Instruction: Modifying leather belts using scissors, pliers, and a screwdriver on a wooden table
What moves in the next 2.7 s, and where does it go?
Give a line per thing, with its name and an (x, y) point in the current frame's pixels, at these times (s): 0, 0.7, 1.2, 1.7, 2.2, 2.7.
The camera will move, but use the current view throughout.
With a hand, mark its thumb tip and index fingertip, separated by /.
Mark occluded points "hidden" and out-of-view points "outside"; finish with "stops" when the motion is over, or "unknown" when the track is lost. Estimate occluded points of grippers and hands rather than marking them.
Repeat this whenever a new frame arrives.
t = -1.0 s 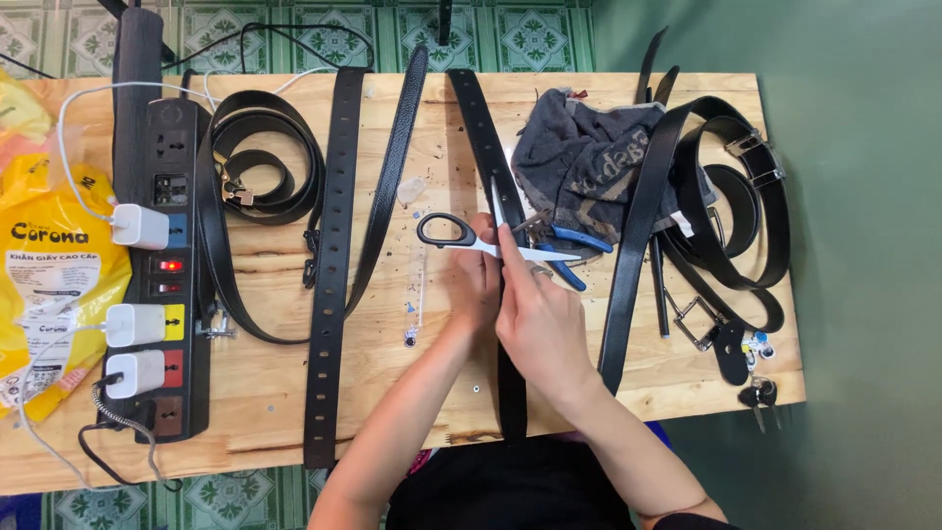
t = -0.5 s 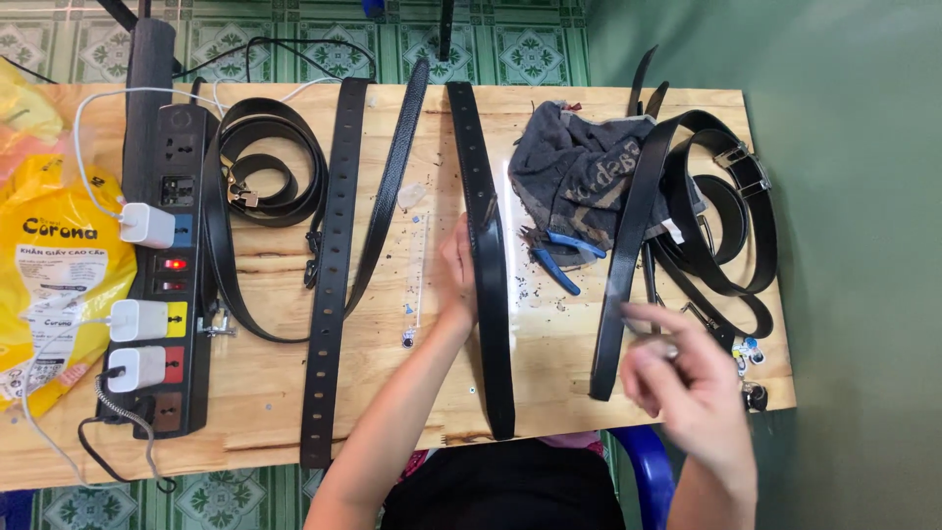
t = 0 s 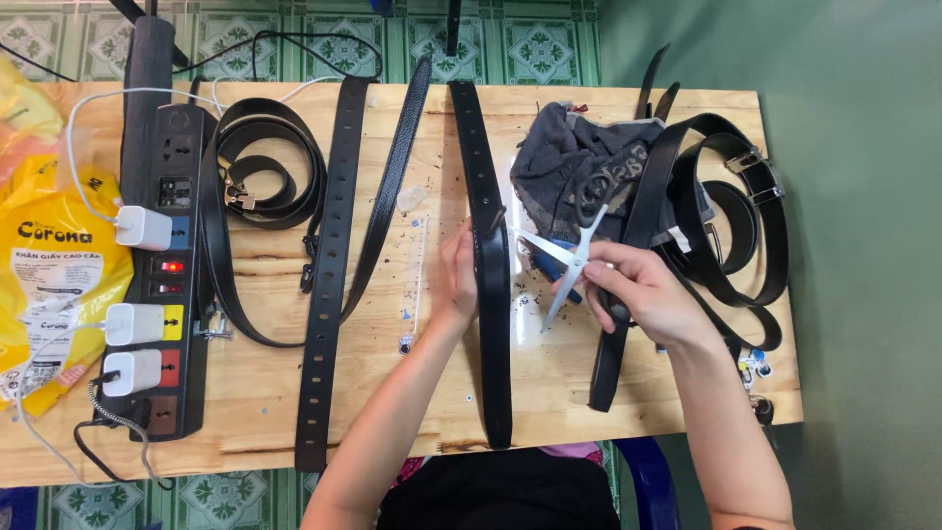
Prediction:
black-handled scissors: (577, 259) (549, 250) (552, 260) (541, 264) (536, 260) (521, 248)
left hand: (462, 237)/(482, 216) (470, 232)/(496, 218) (477, 251)/(484, 241) (462, 255)/(472, 241) (477, 250)/(489, 249) (475, 238)/(474, 266)
right hand: (587, 264)/(561, 258) (557, 266)/(534, 245) (560, 277)/(539, 254) (548, 290)/(529, 260) (541, 283)/(526, 252) (525, 269)/(506, 245)

